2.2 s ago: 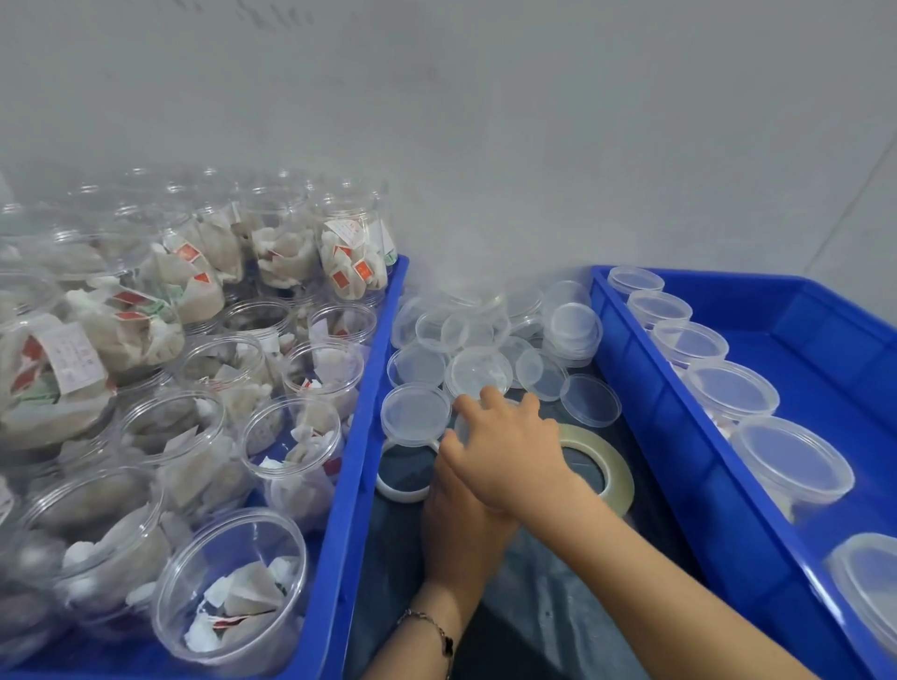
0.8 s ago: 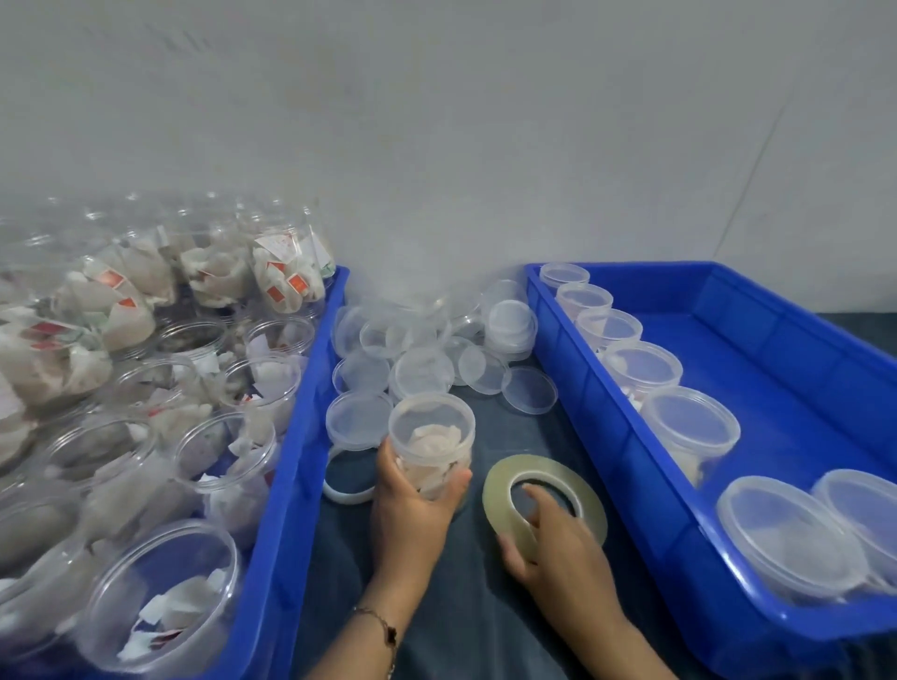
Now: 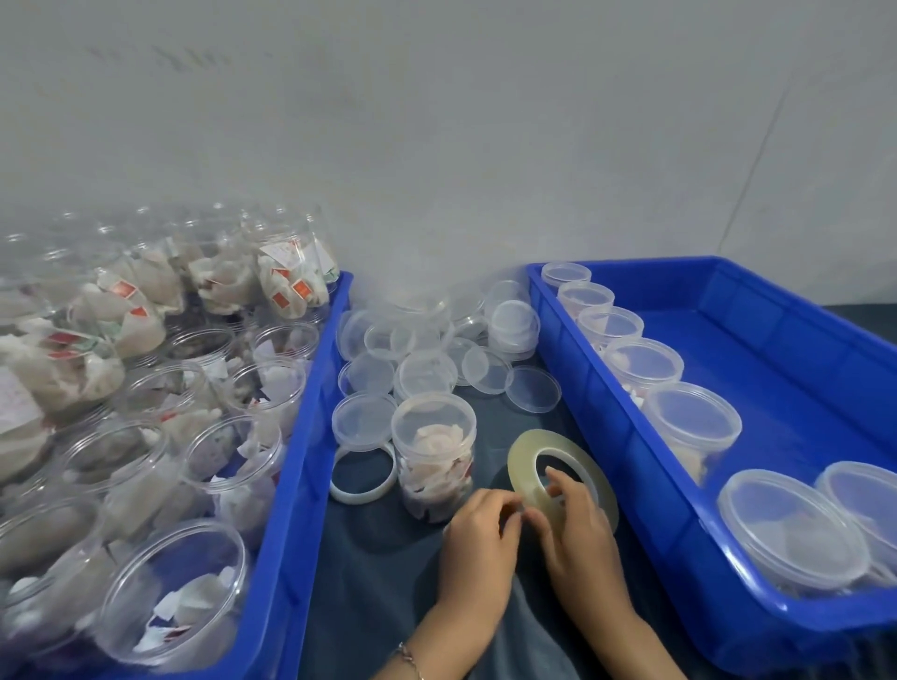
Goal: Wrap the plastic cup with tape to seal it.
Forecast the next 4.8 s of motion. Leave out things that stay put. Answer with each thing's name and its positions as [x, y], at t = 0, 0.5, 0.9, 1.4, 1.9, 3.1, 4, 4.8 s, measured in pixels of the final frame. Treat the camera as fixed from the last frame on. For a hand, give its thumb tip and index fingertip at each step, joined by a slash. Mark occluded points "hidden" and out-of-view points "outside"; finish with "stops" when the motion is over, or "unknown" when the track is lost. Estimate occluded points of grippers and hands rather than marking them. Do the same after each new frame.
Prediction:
lidded clear plastic cup with packets: [435, 457] [435, 457] [435, 457] [435, 457] [435, 457] [450, 437] [437, 448] [456, 439]
roll of clear yellowish tape: [562, 484] [554, 499] [539, 517] [566, 455] [569, 444] [556, 424] [483, 379] [498, 382]
left hand: [516, 508]/[521, 496] [514, 532]/[508, 535] [415, 484]/[415, 495] [401, 470]/[398, 476] [407, 467]/[404, 471] [487, 439]/[459, 382] [427, 453]/[466, 397] [486, 426]/[444, 377]
right hand: [526, 514]/[542, 471] [568, 569]/[552, 530] [533, 557]/[530, 503] [544, 498]/[566, 490] [547, 479]/[573, 478] [534, 478]/[554, 457] [482, 404]/[480, 392] [501, 422]/[491, 390]

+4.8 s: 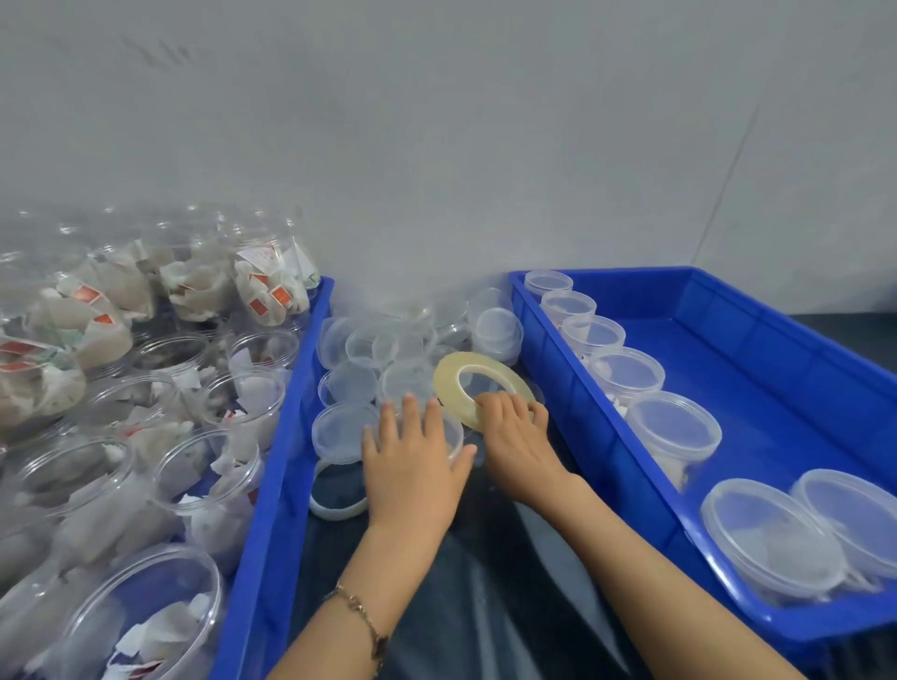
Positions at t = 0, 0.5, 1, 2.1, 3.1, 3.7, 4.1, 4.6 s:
lidded clear plastic cup with packets: [442, 451] [425, 464] [416, 475] [429, 469] [420, 478] stops
roll of clear yellowish tape: [484, 391] [470, 415] [468, 411] [461, 412] [521, 435] [479, 433] [480, 423] [471, 423]
left hand: [472, 438]/[429, 388] [441, 461]/[454, 408] [380, 506]/[434, 445] [459, 463]/[448, 403] [475, 462]/[420, 392] [451, 434]/[417, 399] stops
right hand: [486, 432]/[476, 400] [497, 437]/[498, 434] [484, 453]/[489, 442] [486, 458]/[484, 437] [475, 457]/[472, 407] [448, 439]/[448, 405] [442, 426]/[451, 400] [446, 423]/[447, 397]

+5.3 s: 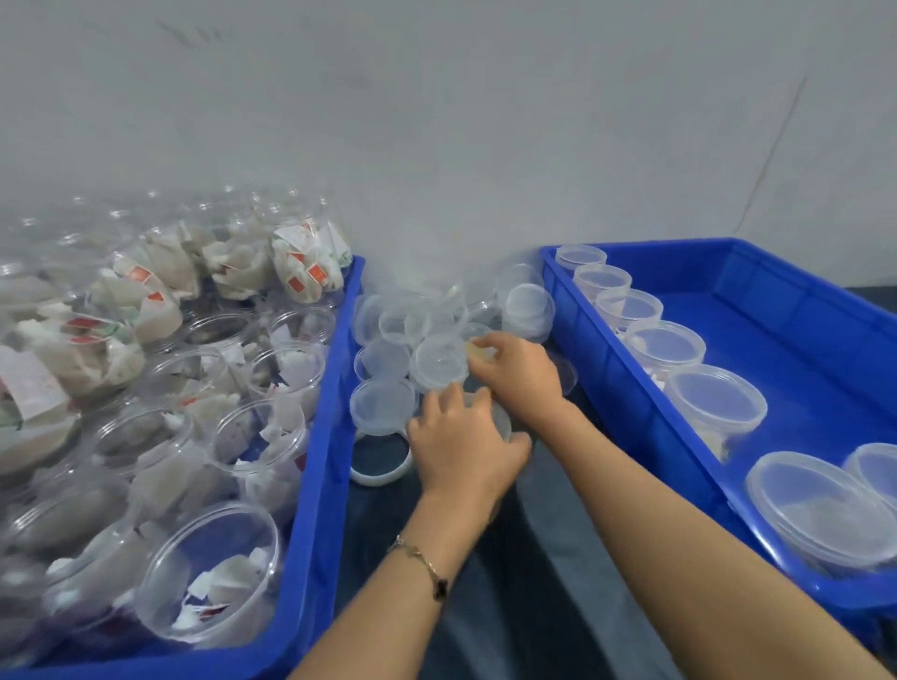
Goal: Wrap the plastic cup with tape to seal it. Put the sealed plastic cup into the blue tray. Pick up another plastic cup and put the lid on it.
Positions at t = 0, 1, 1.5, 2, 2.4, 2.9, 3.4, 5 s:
lidded clear plastic cup with packets: [481, 446] [475, 450] [471, 453] [686, 332] [894, 310] [815, 399] [796, 418] hidden
roll of clear yellowish tape: [491, 359] [543, 431] stops
left hand: [516, 429]/[481, 392] [508, 415]/[474, 390] [419, 418]/[370, 399] [592, 344]/[565, 292] [831, 301]/[794, 260] [814, 413]/[783, 377] [695, 415]/[671, 373] unknown
right hand: [472, 350]/[471, 344] [485, 429]/[479, 420] [500, 464]/[504, 385] [571, 370]/[561, 325] [838, 331]/[835, 294] [797, 395]/[796, 387] [799, 398]/[808, 388] outside

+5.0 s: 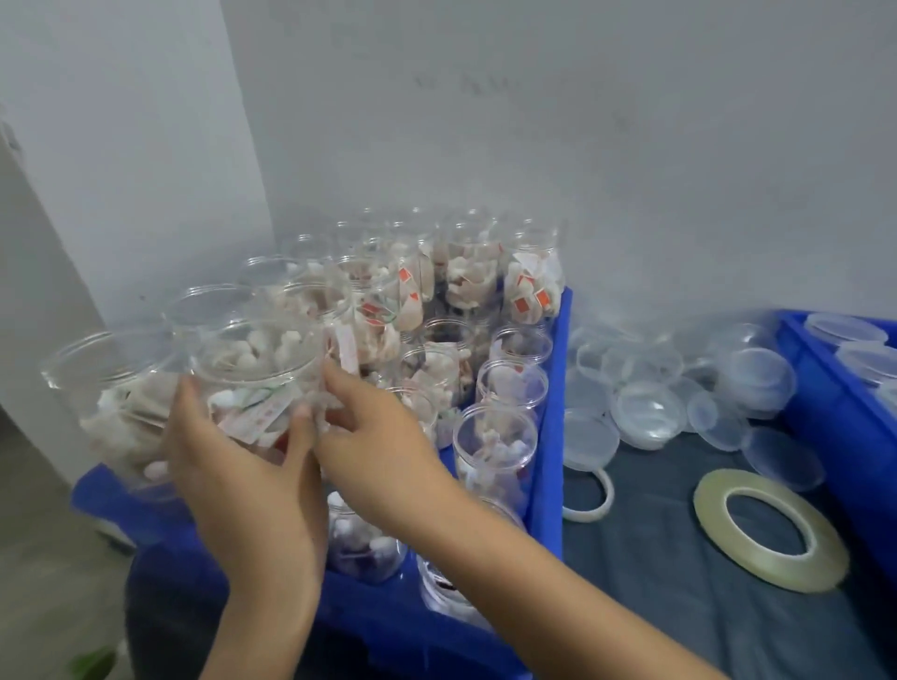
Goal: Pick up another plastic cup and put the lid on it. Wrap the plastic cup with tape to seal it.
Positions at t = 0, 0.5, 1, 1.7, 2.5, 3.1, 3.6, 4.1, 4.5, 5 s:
clear plastic cup with packets: [261, 393] [500, 466] [665, 516] [652, 508] [650, 513] [636, 527] [642, 523] [642, 526] [641, 513] [647, 508]
translucent round plastic lid: [649, 412] [649, 412] [649, 412] [651, 407] [663, 471] [643, 479] [653, 476] [663, 483] [671, 479] [651, 479]

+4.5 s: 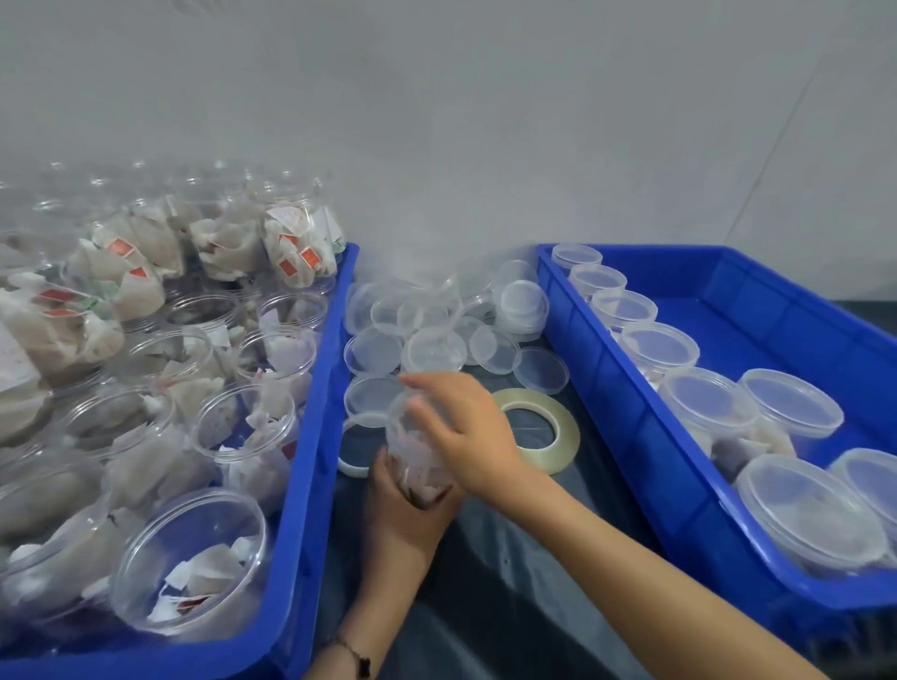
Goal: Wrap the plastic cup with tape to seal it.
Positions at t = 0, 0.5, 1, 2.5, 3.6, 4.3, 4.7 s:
roll of clear yellowish tape: [528, 432] [532, 438] [547, 487] [545, 497] [521, 393] [536, 395] [564, 396]
left hand: [461, 492]/[399, 447] [462, 486]/[385, 445] [480, 515]/[487, 475] [455, 516]/[464, 539] [392, 447]/[382, 451] [473, 454]/[441, 409] [491, 455]/[453, 384]
right hand: [406, 400]/[400, 374] [504, 468]/[523, 465] [503, 518]/[527, 512] [545, 530]/[544, 506] [522, 417]/[521, 413] [544, 422]/[538, 421] [586, 417]/[581, 414]

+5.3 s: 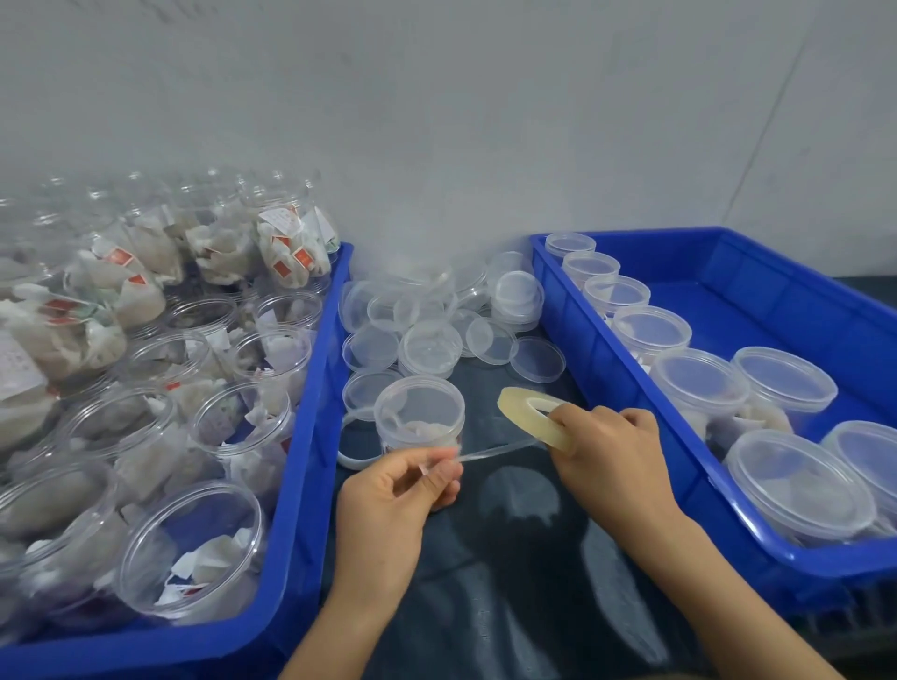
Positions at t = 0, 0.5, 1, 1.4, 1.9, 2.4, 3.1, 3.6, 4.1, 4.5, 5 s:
roll of clear yellowish tape: [545, 419] [537, 503] [523, 531] [523, 526] [521, 526] [521, 525] [564, 491] [570, 433] [592, 432] [569, 412] [562, 409]
left hand: [450, 466]/[455, 452] [442, 464]/[457, 471] [418, 506]/[439, 505] [393, 505]/[390, 474] [427, 520]/[431, 521] [399, 497]/[406, 508] [423, 470]/[423, 457] [467, 464]/[452, 441] [475, 492]/[494, 472] [411, 465]/[411, 467] [411, 447]/[401, 461]
right hand: [570, 444]/[561, 444] [494, 544]/[492, 460] [474, 545]/[458, 493] [426, 532]/[429, 534] [428, 544]/[431, 550] [433, 539]/[439, 551] [498, 496]/[533, 510] [507, 448]/[558, 465] [514, 463]/[577, 471] [499, 432]/[551, 438] [497, 424]/[548, 434]

